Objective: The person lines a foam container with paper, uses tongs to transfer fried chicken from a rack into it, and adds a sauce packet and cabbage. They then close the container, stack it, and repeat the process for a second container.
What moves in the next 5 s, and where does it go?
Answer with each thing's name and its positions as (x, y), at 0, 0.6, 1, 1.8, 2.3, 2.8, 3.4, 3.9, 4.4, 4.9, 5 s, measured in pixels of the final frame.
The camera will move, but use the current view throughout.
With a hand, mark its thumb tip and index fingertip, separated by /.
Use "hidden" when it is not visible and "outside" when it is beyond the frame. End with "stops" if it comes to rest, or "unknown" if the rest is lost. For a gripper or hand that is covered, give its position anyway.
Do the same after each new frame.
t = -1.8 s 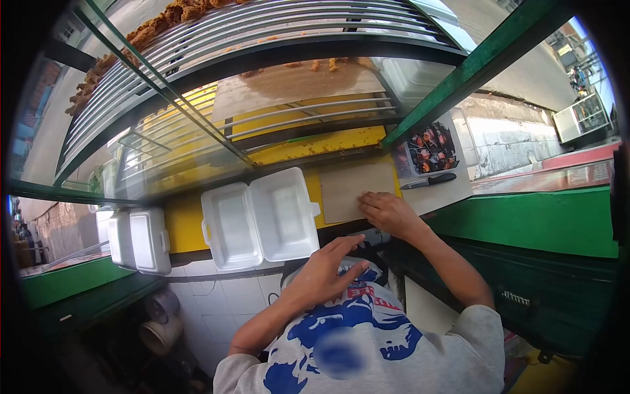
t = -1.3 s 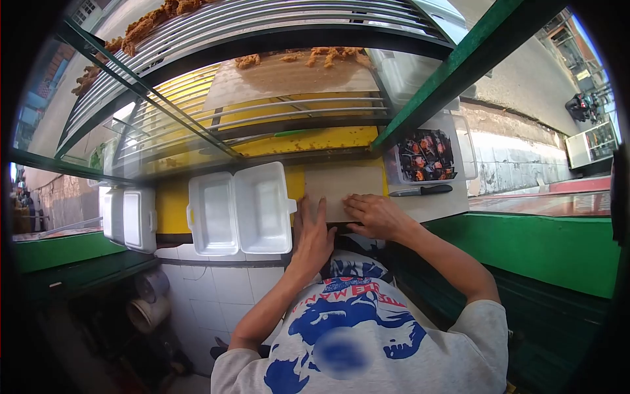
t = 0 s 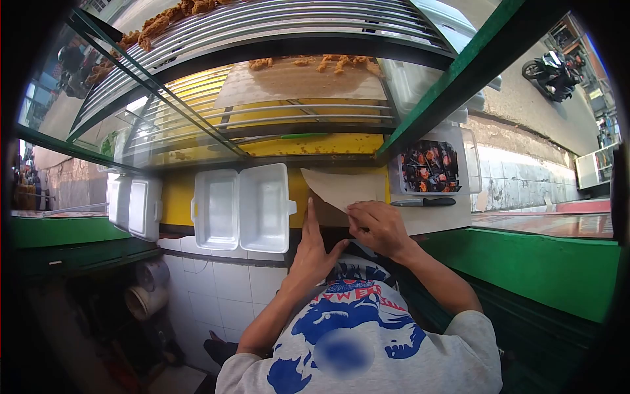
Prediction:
white foam clamshell container: (241, 209) (241, 209) (241, 209) (241, 209) (241, 209) (244, 207) (218, 224) (204, 224) (202, 213) (192, 206) (193, 205)
brown paper sheet: (343, 195) (298, 211) (284, 206) (288, 209) (289, 210) (284, 211) (257, 227) (239, 225) (238, 217) (223, 209) (223, 209)
metal tongs with green grips: (287, 138) hidden hidden hidden hidden hidden hidden hidden (287, 139) (313, 200) (321, 206)
left hand: (339, 236)/(308, 198) (263, 213)/(253, 197) (245, 200)/(240, 195) (278, 223)/(269, 190) (259, 227)/(266, 196) (249, 240)/(248, 232) (234, 250)/(235, 245) (211, 248)/(210, 241) (200, 235)/(206, 230) (186, 230)/(198, 221) (190, 230)/(200, 222)
right hand: (351, 224)/(351, 216) (305, 213)/(313, 216) (284, 198)/(294, 200) (278, 215)/(280, 180) (289, 228)/(287, 187) (285, 225)/(289, 186) (257, 241)/(256, 195) (275, 150)/(292, 108) (284, 140)/(299, 115) (322, 234)/(338, 216) (332, 244)/(347, 227)

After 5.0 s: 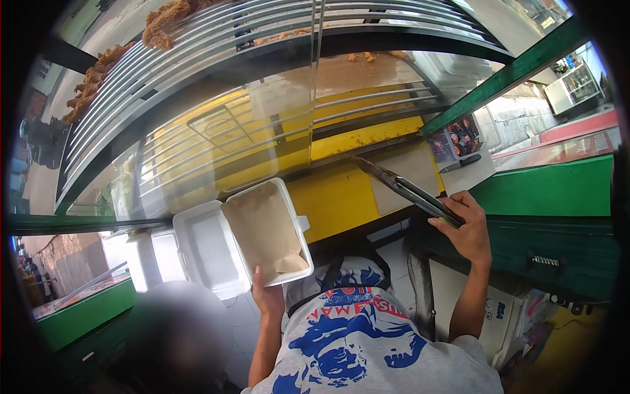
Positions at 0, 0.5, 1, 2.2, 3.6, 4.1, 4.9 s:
white foam clamshell container: (239, 239) (250, 243) (243, 257) (278, 242) (275, 250) (266, 272) (273, 252)
brown paper sheet: (265, 232) (281, 231) (279, 239) (309, 225) (313, 234) (309, 250) (310, 239)
metal tongs with green grips: (408, 191) (435, 84) (401, 57) (412, 95) (444, 80) (419, 71) (372, 251)
small fried chicken bits: hidden hidden hidden (359, 60) (313, 246) (312, 257) (310, 237)
long fried chicken piece: hidden hidden hidden hidden hidden (383, 53) (304, 259)
left hand: (256, 268)/(258, 254) (269, 266)/(272, 259) (269, 273)/(273, 264) (300, 268)/(307, 268) (301, 283)/(300, 271) (296, 294)/(303, 277) (297, 287)/(301, 279)
right hand: (434, 221)/(441, 201) (456, 117)/(469, 101) (421, 58)/(418, 51) (444, 134)/(453, 111) (473, 117)/(486, 108) (447, 74)/(449, 70) (423, 263)/(412, 234)

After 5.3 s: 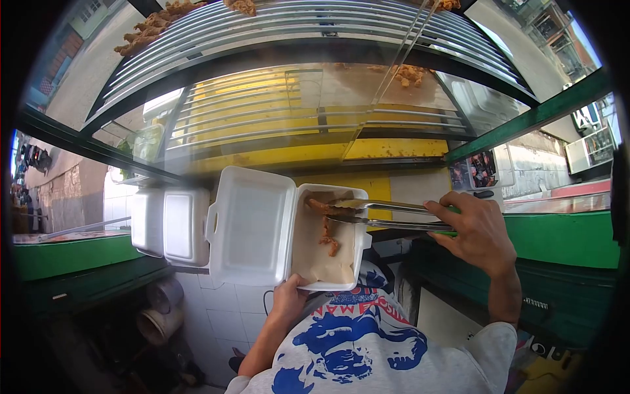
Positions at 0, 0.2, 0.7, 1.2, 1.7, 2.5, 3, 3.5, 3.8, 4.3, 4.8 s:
white foam clamshell container: (291, 231) (287, 232) (291, 229) (282, 233) (297, 228) (318, 232) (319, 232) (307, 232) (296, 233) (294, 230) (290, 229)
brown paper sheet: (325, 239) (322, 238) (325, 235) (317, 236) (331, 231) (350, 239) (353, 239) (339, 241) (331, 235) (328, 232) (323, 237)
metal tongs with green grips: (392, 215) (404, 213) (401, 96) (384, 76) (411, 93) (430, 118) (437, 182) (413, 221) (401, 240) (386, 244) (387, 232)
small fried chicken bits: (328, 237) (325, 240) (328, 238) (321, 238) (335, 235) (354, 243) (357, 242) (345, 245) (335, 240) hidden hidden
long fried chicken piece: (325, 208) (327, 212) (330, 210) (322, 210) (334, 207) (357, 215) (360, 214) (348, 208) (341, 205) stops
clump of fried chicken pieces: hidden hidden hidden hidden (374, 75) (385, 90) (388, 168) (342, 218) (326, 214) (326, 216) (322, 217)
left hand: (300, 284)/(303, 273) (298, 280)/(301, 278) (300, 277)/(303, 274) (296, 277)/(299, 265) (308, 275)/(315, 256) (324, 281)/(333, 264) (329, 283)/(335, 264) (319, 281)/(324, 261) (314, 279)/(319, 267) (310, 282)/(315, 277) (306, 278)/(303, 274)
right hand: (434, 238)/(430, 208) (450, 235)/(447, 203) (417, 123)/(438, 100) (396, 61)/(395, 53) (434, 120)/(436, 95) (451, 152)/(457, 119) (474, 212)/(483, 178) (453, 245)/(445, 208) (447, 254)/(439, 228) (427, 253)/(420, 232) (424, 259)/(424, 232)

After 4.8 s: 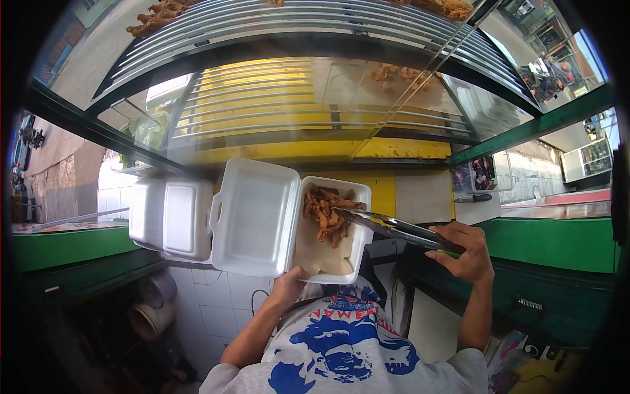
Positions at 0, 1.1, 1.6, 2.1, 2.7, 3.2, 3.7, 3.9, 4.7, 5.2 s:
white foam clamshell container: (294, 225) (147, 263) (126, 230) (121, 222) (125, 221) (128, 217) (118, 215) (123, 213) stops
brown paper sheet: (328, 233) (173, 257) (145, 233) (137, 226) (140, 227) (143, 224) (132, 219) (139, 214) stops
metal tongs with green grips: (396, 230) (251, 245) (95, 171) (102, 162) (98, 155) (85, 163) (89, 244) (79, 212) (99, 152) (84, 163)
long fried chicken piece: (344, 203) (168, 221) (149, 205) (143, 200) (145, 201) (148, 198) (136, 192) (138, 192) (145, 191) (145, 191)
clump of fried chicken pieces: (327, 214) (166, 242) (143, 218) (136, 211) (139, 212) (142, 208) (131, 205) (136, 199) stops
pale green cabbage leaf: hidden hidden hidden hidden (94, 154) (84, 158) (82, 243) (138, 231) stops
pale green cabbage leaf: hidden hidden hidden hidden hidden hidden hidden hidden (94, 151) (80, 154)
left hand: (309, 274)/(306, 270) (179, 299)/(175, 304) (140, 274)/(136, 279) (131, 266)/(130, 270) (136, 266)/(130, 268) (138, 264)/(134, 263) (125, 249)/(126, 252) (135, 256)/(131, 259) (140, 261)/(134, 263) (135, 257)/(137, 262)
right hand: (431, 256)/(432, 230) (289, 290)/(282, 258) (99, 196)/(97, 173) (101, 175)/(108, 174) (97, 171)/(104, 173) (83, 186)/(82, 177) (81, 266)/(94, 245) (71, 246)/(75, 213) (99, 159)/(103, 157) (82, 178)/(81, 175)

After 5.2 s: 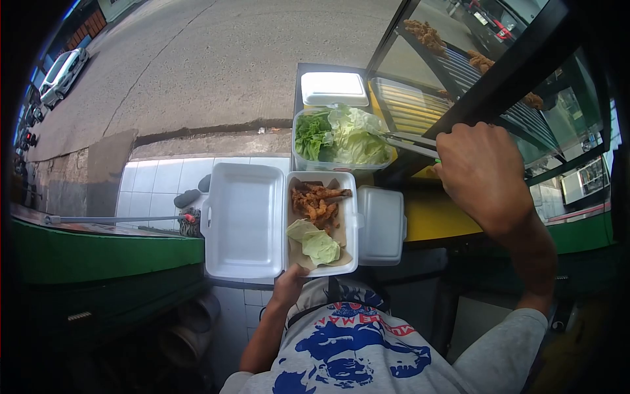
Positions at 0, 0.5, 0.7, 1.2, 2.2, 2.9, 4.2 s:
white foam clamshell container: (285, 222) (287, 219) (286, 218) (284, 214) (288, 224) (425, 257) (421, 249)
brown paper sheet: (319, 224) (320, 222) (321, 222) (323, 216) (327, 226) (444, 262) (438, 239)
metal tongs with green grips: (411, 144) (424, 144) (440, 153) (390, 237) (394, 232) (500, 278) (490, 181)
long fried chicken piece: (331, 193) (334, 192) (334, 191) (339, 183) (343, 194) (457, 239) (440, 219)
clump of fried chicken pieces: (315, 205) (317, 203) (318, 202) (320, 195) (317, 202) (447, 246) (433, 229)
pale green cabbage leaf: (315, 242) (316, 241) (317, 239) (320, 252) (324, 265) (437, 288) (442, 264)
pale green cabbage leaf: (358, 126) (363, 132) (361, 128) (315, 234) (319, 240) (440, 271) (438, 252)
left hand: (301, 271)/(304, 276) (300, 269)/(304, 273) (301, 260)/(305, 271) (290, 265)/(298, 264) (289, 282)/(301, 265) (427, 301)/(430, 281) (438, 281)/(431, 256)
right hand: (444, 163)/(457, 161) (459, 173)/(471, 159) (476, 188)/(489, 157) (433, 253)/(436, 225) (437, 260)/(436, 232) (506, 304)/(508, 291) (489, 186)/(493, 174)

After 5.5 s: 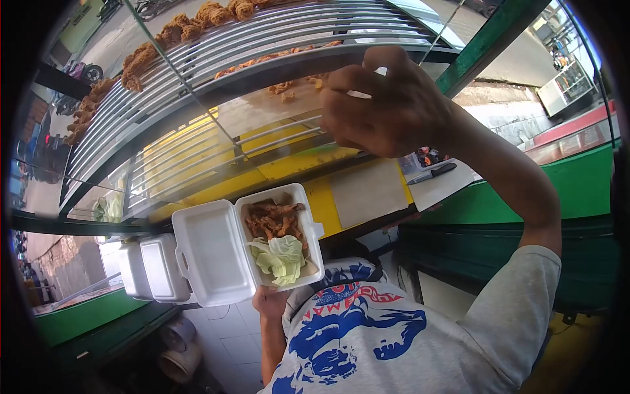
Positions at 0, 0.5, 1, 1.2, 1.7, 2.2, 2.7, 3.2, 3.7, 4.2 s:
white foam clamshell container: (246, 247) (281, 228) (297, 231) (298, 230) (300, 227) (306, 226) (312, 222) (308, 222) (303, 231) (270, 236)
brown paper sheet: (280, 237) (313, 220) (327, 221) (328, 220) (330, 217) (336, 216) (343, 212) (339, 210) (331, 215) (296, 225)
long fried chicken piece: (285, 210) (319, 192) (329, 193) (330, 192) (332, 189) (338, 187) (347, 183) (340, 184) (331, 190) (296, 203)
clump of fried chicken pieces: (271, 223) (306, 204) (319, 206) (320, 205) (323, 203) (329, 201) (334, 197) (329, 198) (319, 202) (286, 212)
pale green cabbage leaf: (283, 269) (320, 250) (336, 251) (337, 250) (340, 248) (345, 245) (351, 241) (344, 241) (340, 246) (300, 252)
pale green cabbage leaf: (277, 251) (312, 233) (327, 234) (328, 234) (332, 232) (337, 229) (342, 225) (335, 224) (329, 230) (292, 238)
black and orange sauce packet: hidden hidden hidden hidden hidden (419, 134) (425, 157) (373, 216) (357, 223) (318, 234)
sliding glass door panel: (295, 118) (304, 97) (328, 98) stops
left hand: (270, 289)/(270, 257) (304, 271)/(304, 241) (326, 272)/(317, 239) unknown
right hand: (330, 121)/(336, 111) (407, 112)/(419, 104) (430, 124)/(433, 121) (428, 132)/(428, 121) (433, 131)/(433, 125) (419, 139)/(420, 129) (433, 158)/(426, 150) (393, 222)/(376, 220) (368, 199)/(362, 200) (327, 214)/(324, 221)

